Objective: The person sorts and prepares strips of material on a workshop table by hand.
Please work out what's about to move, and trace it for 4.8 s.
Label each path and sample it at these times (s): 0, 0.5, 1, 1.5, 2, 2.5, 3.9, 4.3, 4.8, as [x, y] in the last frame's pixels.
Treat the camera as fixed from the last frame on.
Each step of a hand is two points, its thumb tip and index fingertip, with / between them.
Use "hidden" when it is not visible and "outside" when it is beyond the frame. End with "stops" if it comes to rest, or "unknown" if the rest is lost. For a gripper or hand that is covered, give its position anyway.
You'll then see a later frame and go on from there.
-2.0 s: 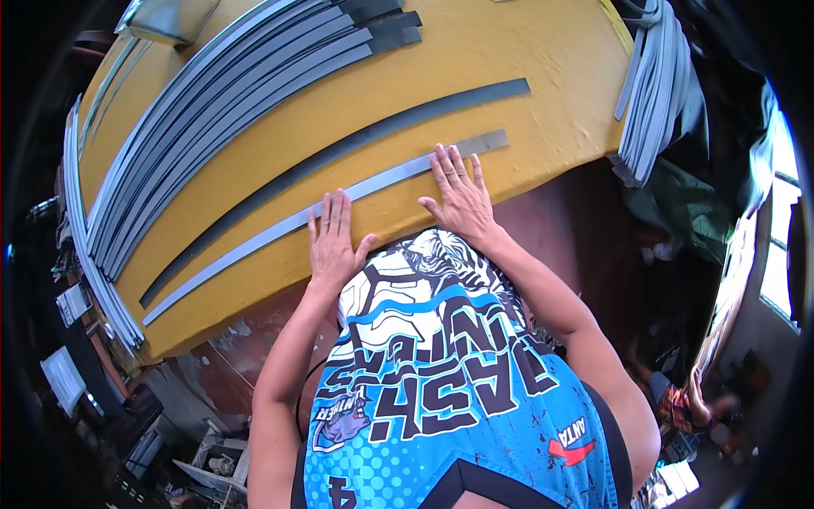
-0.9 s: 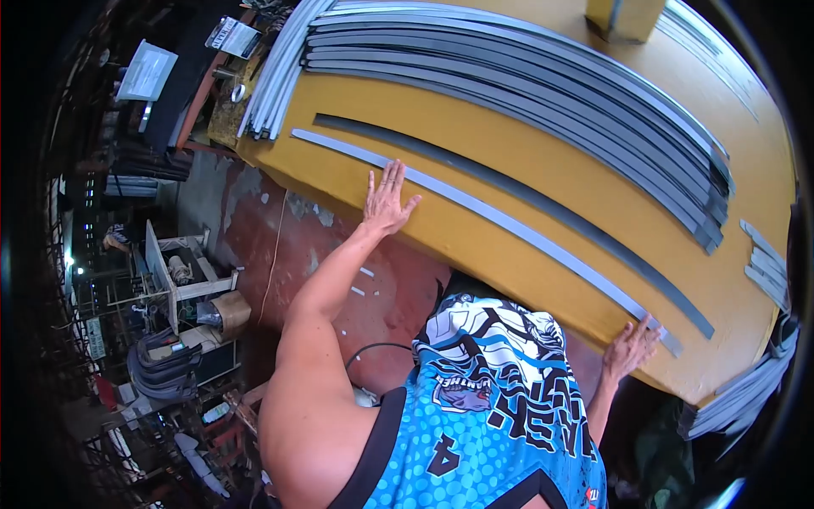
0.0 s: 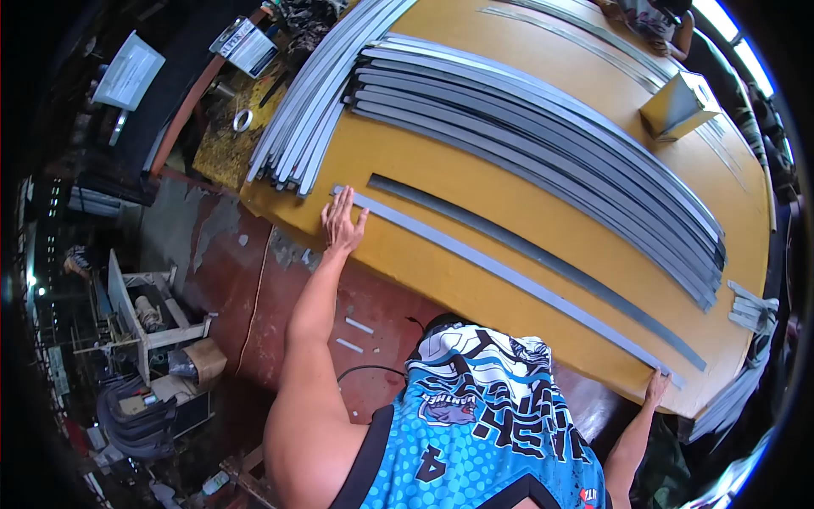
light grey strip with dark backing: [509, 272] [514, 279] [536, 295] [553, 267] [572, 198] [555, 179] [558, 175] [561, 189] hidden
dark grey strip: [541, 256] [541, 256] [541, 256] [541, 256] [541, 256] [541, 256] [541, 256] [541, 256] [543, 285]
left hand: [366, 210]/[351, 188] [351, 199]/[333, 184] [332, 190]/[331, 189] [343, 158]/[344, 159] [411, 116]/[373, 108] [418, 110]/[387, 95] [426, 103]/[378, 90] [438, 111]/[398, 90] [382, 174]/[350, 166]
right hand: [659, 367]/[672, 370] [657, 360]/[666, 368] [668, 362]/[668, 368] [706, 351]/[701, 356] [694, 273]/[695, 289] [685, 254]/[702, 250] [685, 255]/[697, 256] [682, 256]/[697, 255] [675, 338]/[662, 353]

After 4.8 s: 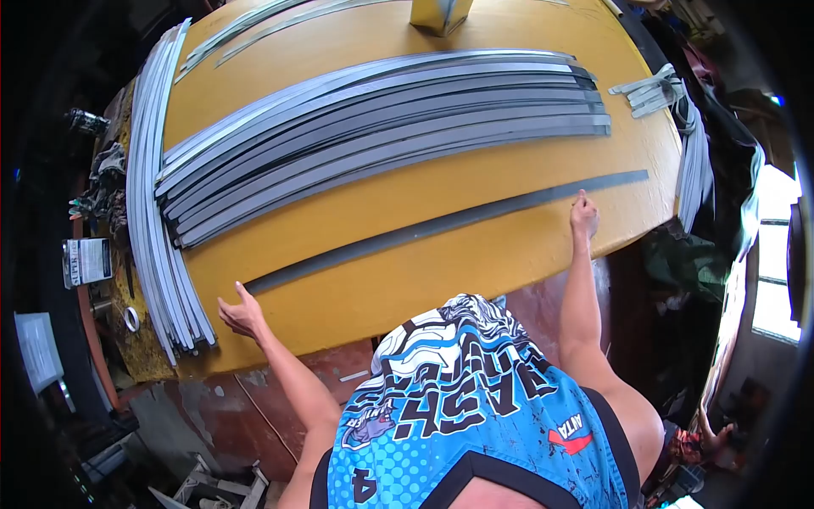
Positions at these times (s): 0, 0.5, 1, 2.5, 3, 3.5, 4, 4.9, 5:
dark grey strip: [439, 225] [431, 220] [419, 238] [476, 215] [489, 213] [562, 219] [566, 225] [506, 202] [491, 203]
left hand: [238, 280]/[215, 294] [252, 281]/[243, 289] [255, 299]/[247, 295] [193, 311]/[200, 299] [186, 310]/[187, 297] [607, 211]/[573, 152] [538, 194]/[527, 165] [239, 259]/[228, 261] [244, 264]/[238, 270]
right hand: [578, 188]/[576, 206] [582, 174]/[582, 187] [590, 190]/[588, 193] [616, 189]/[611, 185] [623, 190]/[621, 189] [597, 197]/[610, 178] [588, 192]/[601, 171] [629, 181]/[632, 170] [612, 191]/[622, 174]

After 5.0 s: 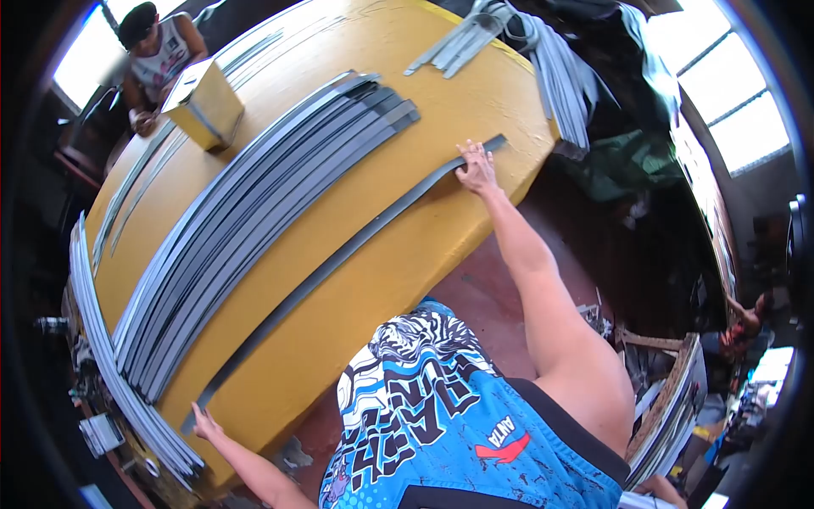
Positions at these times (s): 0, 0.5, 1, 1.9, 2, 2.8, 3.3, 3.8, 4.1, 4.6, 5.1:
dark grey strip: [328, 267] [349, 252] [364, 244] [393, 249] [394, 248] [322, 274] stops
pale grey strip with tapered end: hidden hidden hidden [465, 29] [463, 17] [621, 20] [531, 119] [382, 240] [358, 321] [350, 322] [346, 317]
left hand: [189, 401]/[191, 406] [257, 348]/[238, 347] [285, 313]/[268, 317] [335, 273]/[317, 279] [335, 273]/[317, 279] [535, 84]/[489, 33] [485, 145]/[483, 132] [296, 363]/[279, 356] [262, 436]/[245, 432] [219, 447]/[223, 443] [237, 418]/[240, 419]
right hand: [455, 170]/[458, 146] [458, 168]/[473, 149] [481, 115]/[485, 116] [427, 53]/[432, 57] [438, 42]/[440, 45] [582, 46]/[593, 25] [502, 152]/[487, 182] [546, 85]/[542, 80] [556, 102]/[547, 101] [520, 158]/[506, 157] [511, 159]/[525, 172]

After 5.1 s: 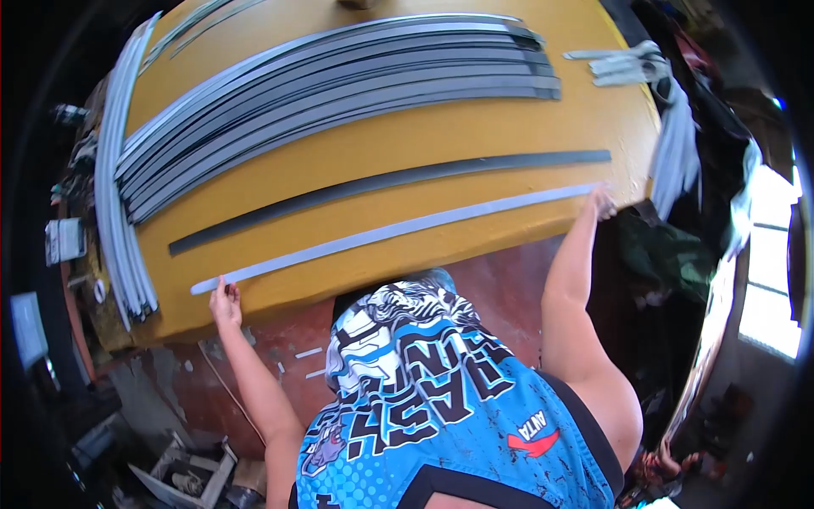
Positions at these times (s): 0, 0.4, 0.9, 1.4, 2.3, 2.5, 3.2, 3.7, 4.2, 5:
dark grey strip: [382, 181] [382, 181] [382, 181] [377, 192] [364, 202] [365, 205] [363, 209] stops
pale grey strip with tapered end: [397, 229] [352, 240] [265, 276] [227, 289] [216, 273] [217, 269] [211, 264] stops
left hand: [220, 276]/[221, 277] [207, 279]/[213, 288] [177, 264]/[174, 265] [176, 270]/[170, 267] [162, 284]/[156, 274] stops
right hand: [606, 187]/[609, 204] [305, 215]/[303, 205] [211, 295]/[207, 290] [195, 308]/[192, 294] [183, 286]/[180, 275] [184, 282]/[181, 272] [184, 277]/[182, 267] stops

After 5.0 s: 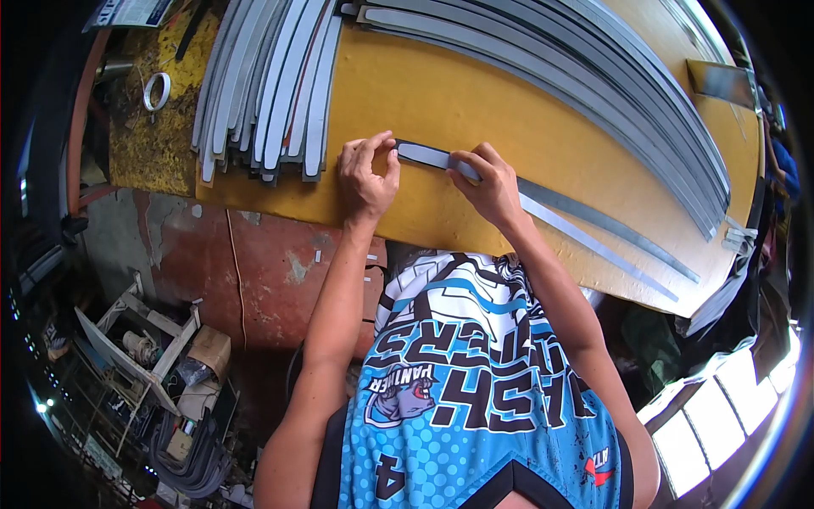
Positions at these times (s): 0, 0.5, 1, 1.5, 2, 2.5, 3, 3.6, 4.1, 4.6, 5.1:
dark grey strip: [571, 207] [569, 206] [570, 206] [571, 207] [575, 208] [581, 211] [584, 211] stops
pale grey strip with tapered end: [547, 216] [547, 216] [547, 216] [548, 216] [551, 217] [574, 222] [575, 219] [577, 215] stops
right hand: [453, 172]/[456, 161] [455, 173]/[455, 158] [454, 172]/[456, 158] [455, 172]/[456, 160] [455, 177]/[463, 156] [501, 194]/[509, 180] [514, 195]/[521, 182] stops

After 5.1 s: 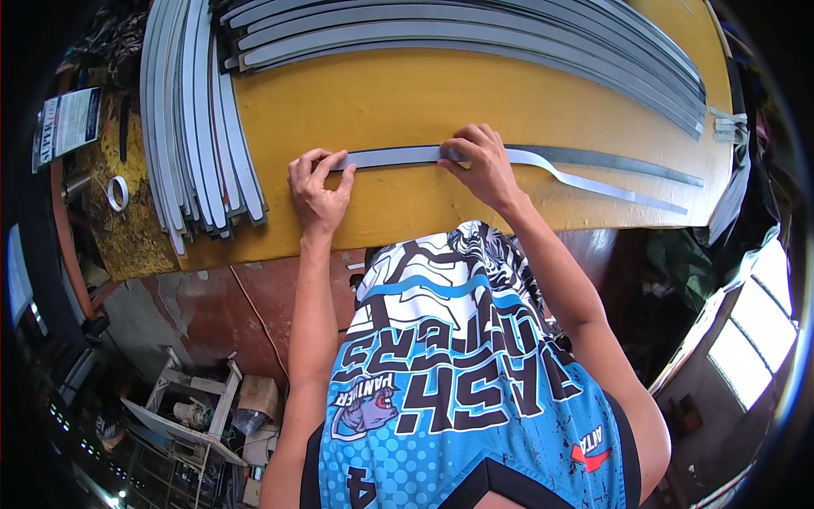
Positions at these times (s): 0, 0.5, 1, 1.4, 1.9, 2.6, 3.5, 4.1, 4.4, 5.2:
dark grey strip: [534, 150] [540, 153] [549, 156] [559, 159] [581, 159] stops
pale grey strip with tapered end: [519, 157] [522, 156] [532, 160] [549, 171] [580, 168] [576, 164] stops
left hand: [350, 168]/[342, 156] [362, 162]/[359, 148] [431, 163]/[434, 149] [432, 164]/[435, 150] [424, 164]/[430, 150] [424, 163]/[431, 150] [426, 163]/[432, 149] [427, 164]/[433, 149] [444, 163]/[448, 149] [482, 164]/[481, 148]
right hand: [445, 163]/[447, 150] [446, 163]/[448, 151] [444, 162]/[447, 150] [479, 161]/[480, 144] [526, 170]/[529, 158] [524, 164]/[526, 151] [525, 162]/[524, 153] unknown

